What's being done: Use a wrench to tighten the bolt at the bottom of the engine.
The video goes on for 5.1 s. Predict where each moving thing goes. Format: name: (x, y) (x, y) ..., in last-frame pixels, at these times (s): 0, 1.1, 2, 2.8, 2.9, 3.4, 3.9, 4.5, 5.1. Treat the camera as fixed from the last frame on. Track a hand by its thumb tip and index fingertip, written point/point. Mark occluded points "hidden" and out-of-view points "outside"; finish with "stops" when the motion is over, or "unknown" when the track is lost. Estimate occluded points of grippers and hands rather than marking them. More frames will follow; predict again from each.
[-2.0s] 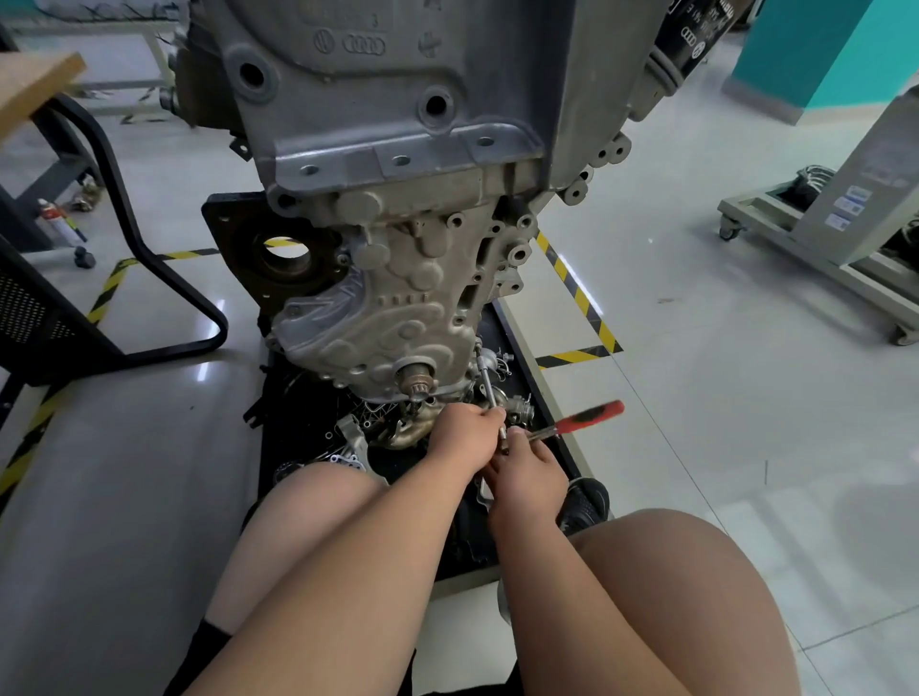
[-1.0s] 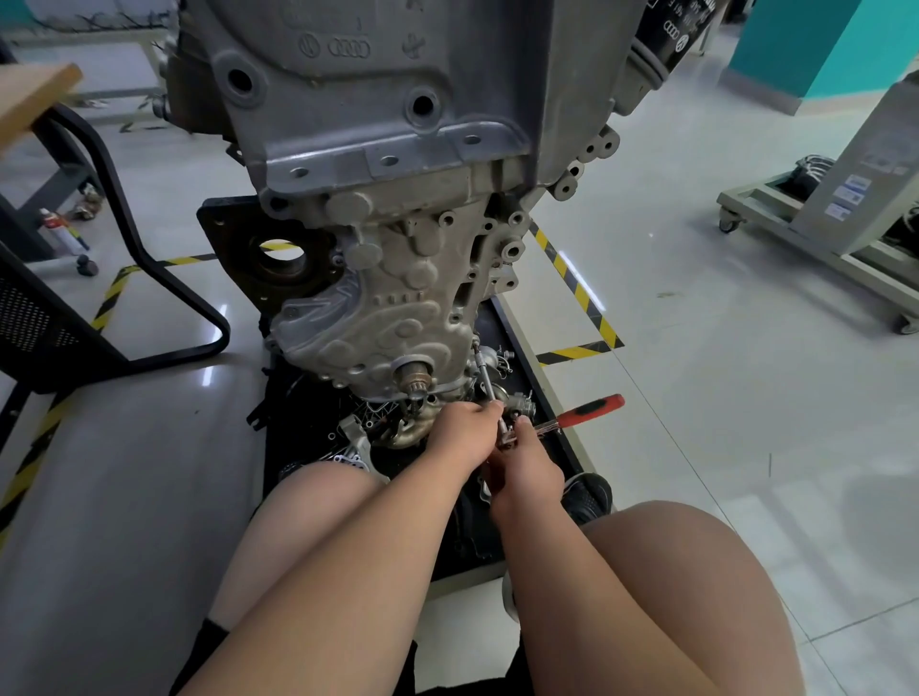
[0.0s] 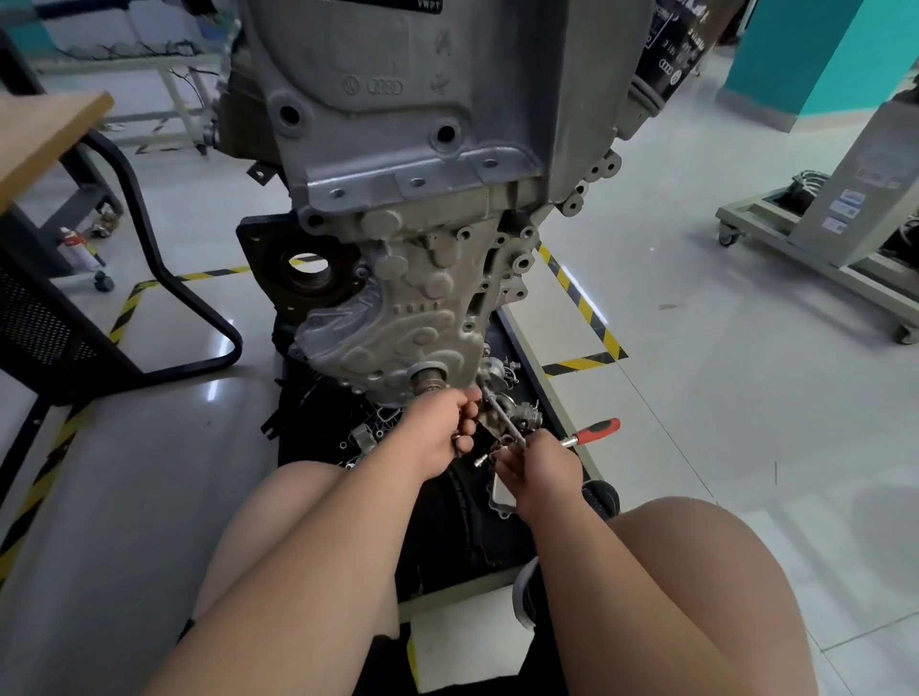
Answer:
red-handled ratchet wrench with extension: (563, 442) (524, 451) (518, 453) (510, 452) (510, 450) (513, 446) (532, 444) (560, 419) (575, 417)
left hand: (460, 403)/(479, 397) (406, 403)/(425, 409) (404, 400)/(427, 406) (397, 384)/(402, 386) (399, 385)/(406, 390) (401, 382)/(411, 399) (426, 375)/(450, 393) (495, 331)/(514, 350) (498, 318)/(518, 330)
right hand: (523, 445)/(513, 443) (529, 443)/(519, 446) (526, 442)/(513, 448) (510, 445)/(502, 449) (512, 440)/(503, 447) (515, 430)/(507, 438) (540, 437)/(527, 438) (575, 416)/(564, 412) (545, 408)/(531, 402)

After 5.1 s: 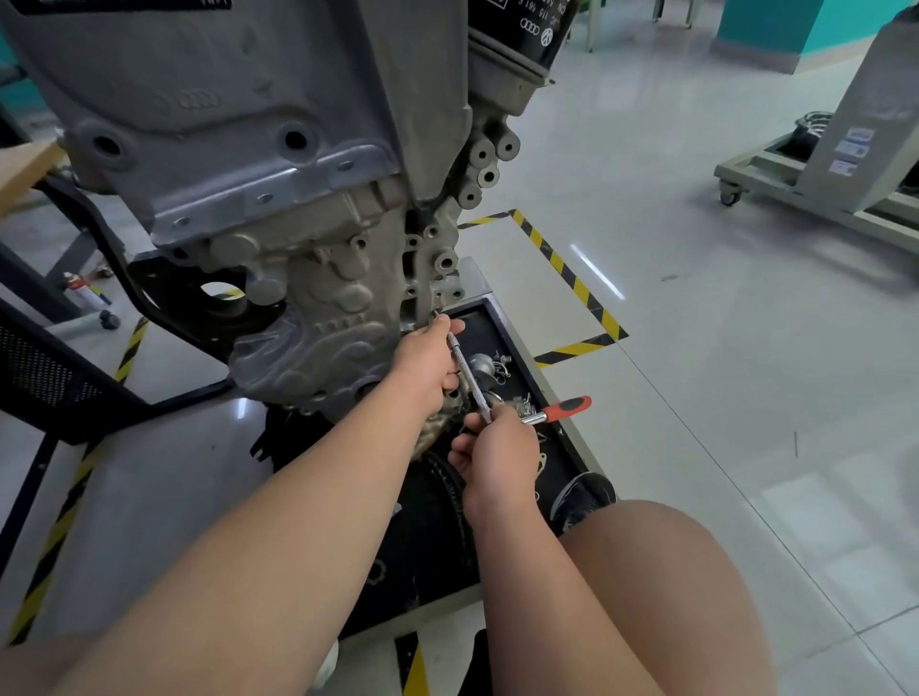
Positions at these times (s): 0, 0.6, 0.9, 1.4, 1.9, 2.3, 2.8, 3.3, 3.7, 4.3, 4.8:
red-handled ratchet wrench with extension: (528, 419) (520, 404) (515, 409) (478, 417) (470, 416) (502, 390) (477, 396) (471, 411) (461, 411) (495, 394) (488, 403)
left hand: (443, 321)/(464, 331) (444, 314)/(466, 331) (460, 380)/(473, 399) (465, 370)/(482, 397) (462, 369)/(473, 391) (471, 361)/(483, 384) (470, 363)/(478, 383) (464, 358)/(474, 388) (463, 362)/(468, 392) (467, 361)/(471, 389) (478, 372)/(479, 398)
right hand: (492, 413)/(476, 409) (480, 392)/(475, 400) (461, 409)/(465, 401) (467, 396)/(451, 410) (472, 396)/(429, 429) (462, 400)/(471, 430) (472, 394)/(447, 415) (464, 387)/(427, 417) (448, 383)/(420, 414) (452, 403)/(449, 416) (494, 386)/(456, 413)

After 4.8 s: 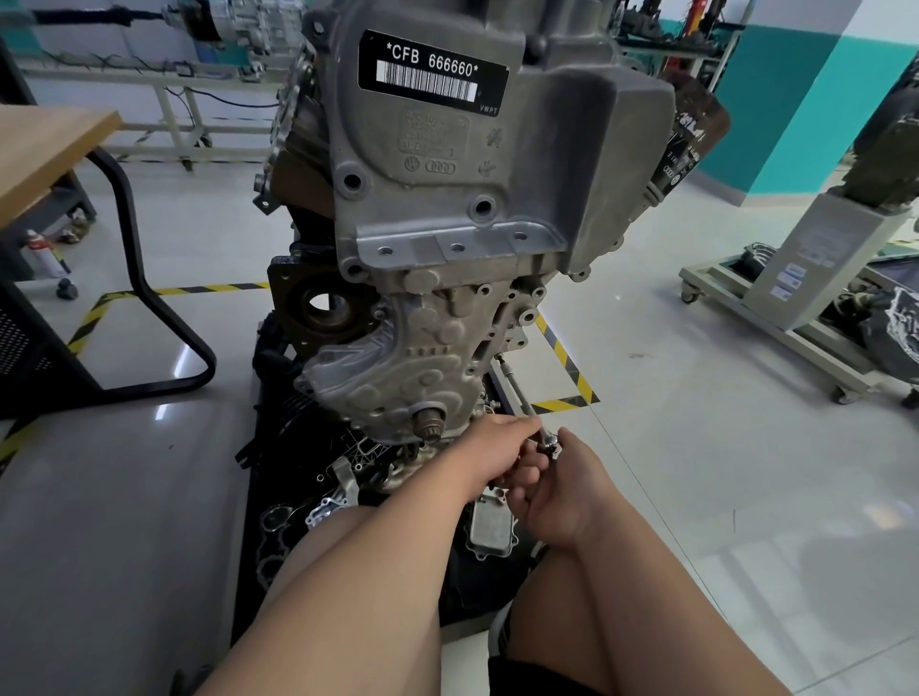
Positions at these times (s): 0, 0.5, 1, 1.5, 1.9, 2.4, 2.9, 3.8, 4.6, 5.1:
red-handled ratchet wrench with extension: (549, 443) (545, 438) (570, 434) (572, 431) (547, 443) (526, 446) (552, 442) (523, 453) (567, 447) (540, 454)
left hand: (536, 414)/(536, 438) (535, 405)/(545, 426) (538, 408)/(546, 433) (537, 407)/(543, 427) (534, 410)/(547, 431) (526, 417)/(528, 436) (517, 423)/(531, 439) (522, 419)/(530, 446) (535, 413)/(541, 436) (535, 420)/(539, 448)
right hand: (554, 429)/(530, 448) (556, 414)/(528, 456) (533, 421)/(527, 455) (541, 420)/(523, 457) (554, 425)/(527, 455) (525, 430)/(505, 475) (519, 430)/(515, 473) (525, 435)/(504, 466) (545, 434)/(511, 476) (550, 434)/(526, 477)

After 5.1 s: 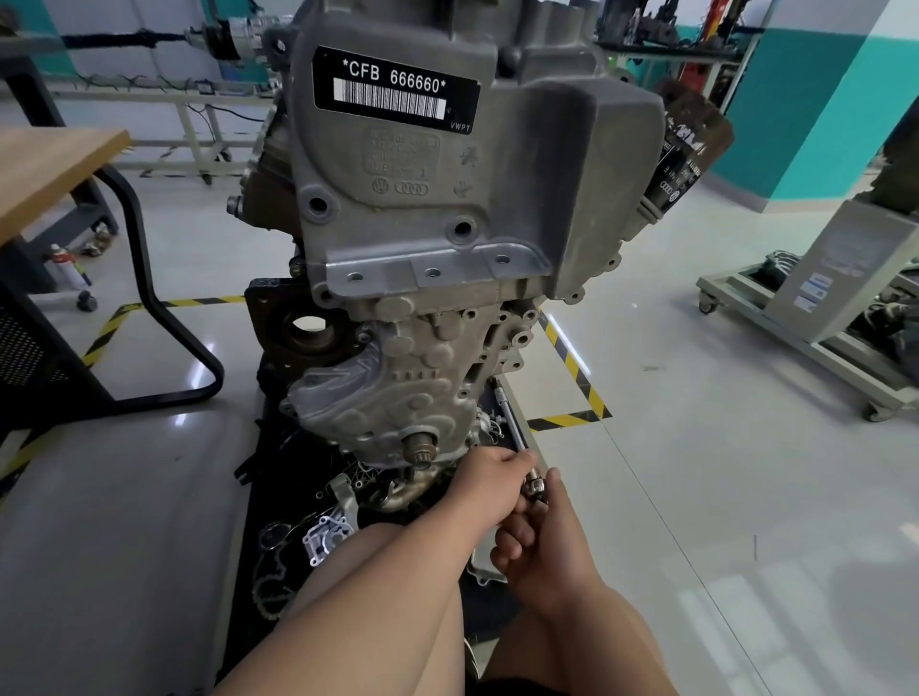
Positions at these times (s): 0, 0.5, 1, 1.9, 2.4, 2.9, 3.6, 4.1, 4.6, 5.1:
red-handled ratchet wrench with extension: (534, 485) (559, 477) (536, 482) (555, 481) (532, 483) (527, 485) (549, 483) (529, 481) (523, 483) (552, 484)
right hand: (546, 463)/(518, 511) (525, 474)/(514, 498) (555, 469)/(500, 530) (522, 473)/(514, 513) (552, 473)/(495, 527) (542, 473)/(496, 535) (514, 484)/(515, 510) (550, 474)/(498, 529) (539, 474)/(492, 536) (519, 480)/(513, 518)

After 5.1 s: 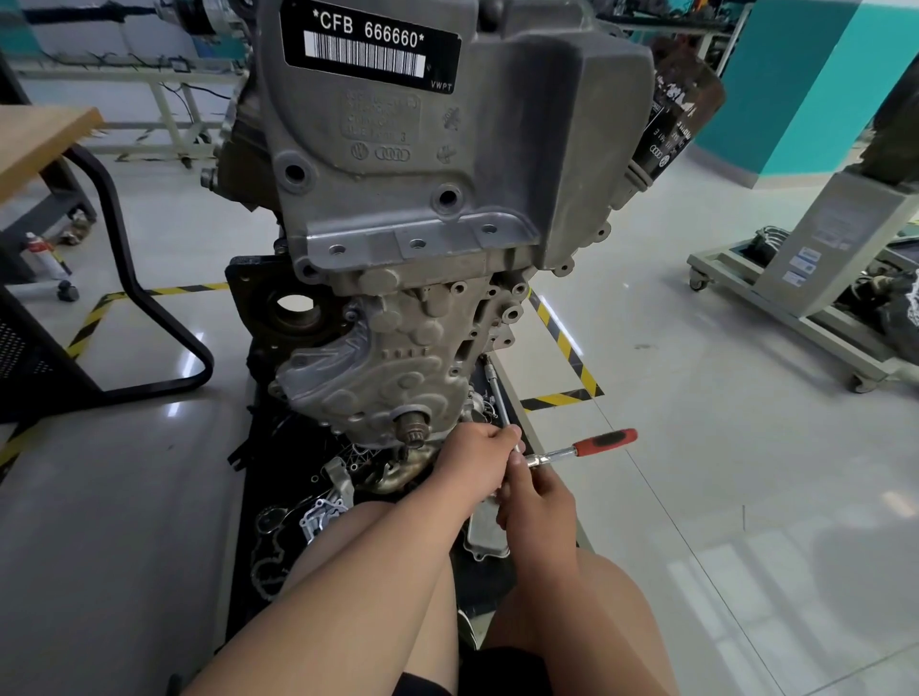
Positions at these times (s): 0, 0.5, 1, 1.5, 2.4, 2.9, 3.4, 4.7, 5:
red-handled ratchet wrench with extension: (544, 458) (523, 453) (522, 457) (542, 459) (517, 458) (515, 455) (537, 457) (535, 457) (538, 464)
right hand: (511, 455)/(506, 492) (535, 447)/(491, 492) (541, 447)/(485, 503) (512, 452)/(503, 492) (534, 448)/(489, 504) (517, 450)/(494, 507) (500, 459)/(506, 492) (500, 461)/(505, 481) (523, 446)/(497, 494)

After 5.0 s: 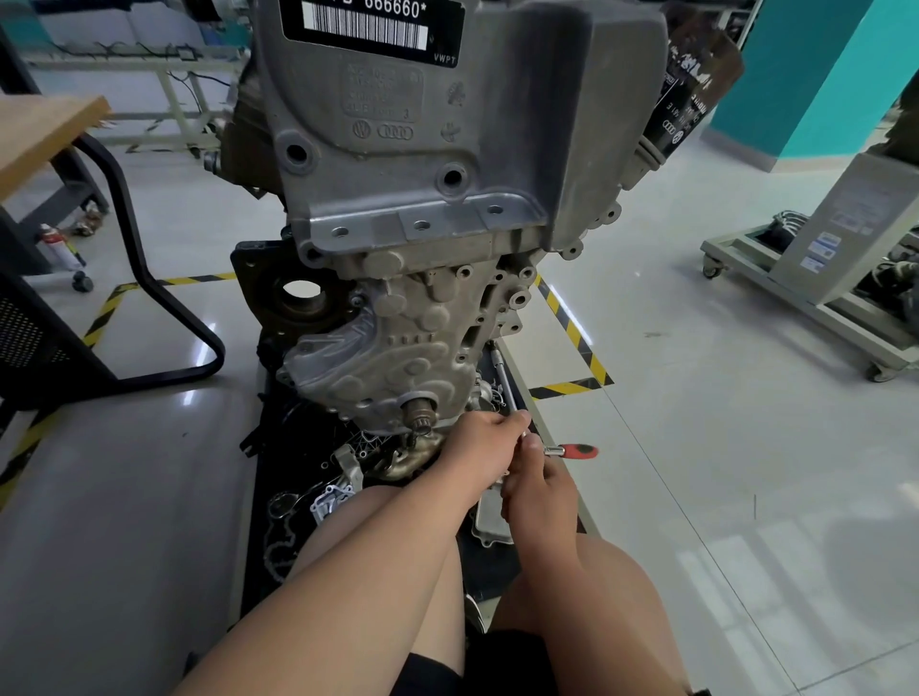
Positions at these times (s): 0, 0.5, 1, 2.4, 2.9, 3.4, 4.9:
red-handled ratchet wrench with extension: (546, 451) (521, 441) (546, 443) (543, 446) (544, 449) (520, 438) (529, 447)
right hand: (530, 432)/(504, 480) (531, 437)/(494, 490) (509, 446)/(519, 468) (516, 440)/(505, 467) (528, 435)/(500, 478) (531, 439)/(493, 487) (538, 428)/(508, 464)

